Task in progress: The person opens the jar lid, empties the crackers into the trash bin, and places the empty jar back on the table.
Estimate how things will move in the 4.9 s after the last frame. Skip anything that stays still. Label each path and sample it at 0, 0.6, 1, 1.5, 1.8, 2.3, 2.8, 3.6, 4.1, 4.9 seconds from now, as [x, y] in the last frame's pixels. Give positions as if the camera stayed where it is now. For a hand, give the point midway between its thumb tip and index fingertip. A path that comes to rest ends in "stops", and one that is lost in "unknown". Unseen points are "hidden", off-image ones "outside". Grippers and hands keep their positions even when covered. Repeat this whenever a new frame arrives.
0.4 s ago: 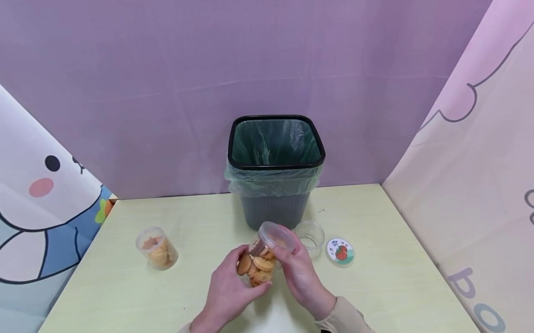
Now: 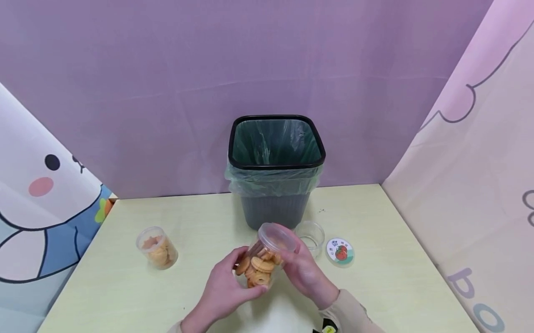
wide translucent jar lid: [278, 238] [275, 238] [272, 235] [276, 237] [276, 236] [275, 238] [275, 233] [276, 238] [277, 243] [308, 245]
right hand: [272, 238] [276, 236] [274, 237] [271, 234] [271, 235] [273, 237] [274, 235] [272, 237] [276, 242] [301, 246]

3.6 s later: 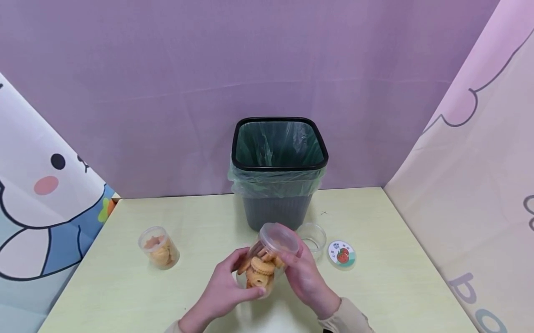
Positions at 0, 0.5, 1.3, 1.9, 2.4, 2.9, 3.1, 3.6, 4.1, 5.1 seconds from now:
wide clear plastic cracker jar: [264, 265] [266, 269] [261, 266] [258, 264] [258, 263] [257, 262] [256, 262] [251, 257] [246, 253] [233, 245]
wide translucent jar lid: [279, 239] [280, 243] [310, 246] [320, 288] [329, 294] [332, 289] stops
right hand: [274, 238] [278, 243] [303, 247] [317, 285] [328, 292] [331, 290] [333, 287] [341, 254] [332, 188] [313, 144]

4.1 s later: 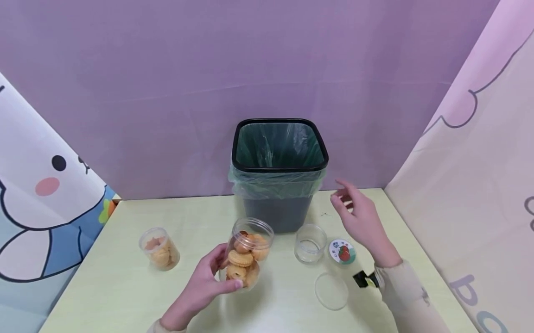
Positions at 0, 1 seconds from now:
wide clear plastic cracker jar: [247, 254] [234, 246]
left hand: [239, 262] [226, 255]
right hand: [333, 189] [313, 145]

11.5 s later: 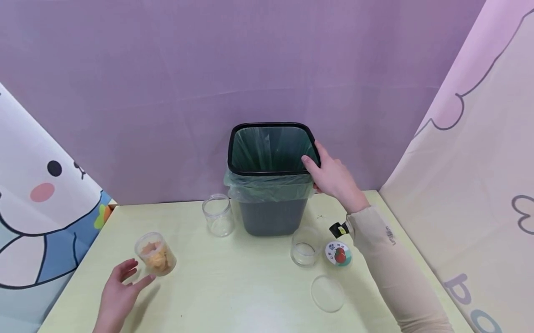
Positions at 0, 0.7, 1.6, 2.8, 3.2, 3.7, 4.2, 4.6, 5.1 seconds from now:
narrow lidded jar of crackers: [155, 254] [156, 253] [171, 253] [244, 256] [257, 258] [262, 257] [267, 259] [271, 263] [271, 265]
left hand: [141, 265] [157, 258] [178, 258] [247, 267] [259, 267] [259, 267] [262, 275] [264, 281] [264, 282]
right hand: [307, 148] [310, 149] [317, 190] [260, 245] [257, 245] [267, 243] [277, 239] stops

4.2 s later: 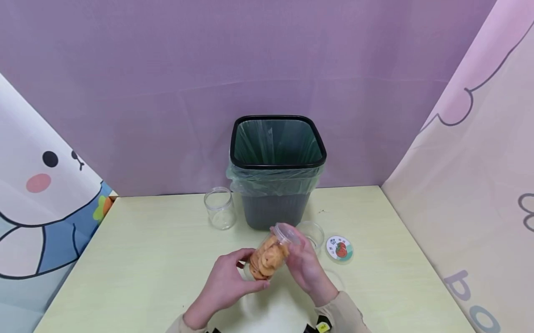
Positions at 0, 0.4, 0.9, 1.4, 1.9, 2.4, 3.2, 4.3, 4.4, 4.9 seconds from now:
narrow lidded jar of crackers: [270, 254] [274, 259] [274, 261] [269, 250] [272, 253] [267, 245] [270, 248] [270, 252] [270, 255] [264, 244]
left hand: [263, 270] [266, 276] [266, 277] [264, 263] [266, 269] [262, 261] [263, 264] [263, 268] [263, 272] [258, 261]
right hand: [280, 235] [281, 239] [282, 236] [274, 229] [275, 231] [277, 225] [273, 226] [272, 229] [273, 232] [274, 225]

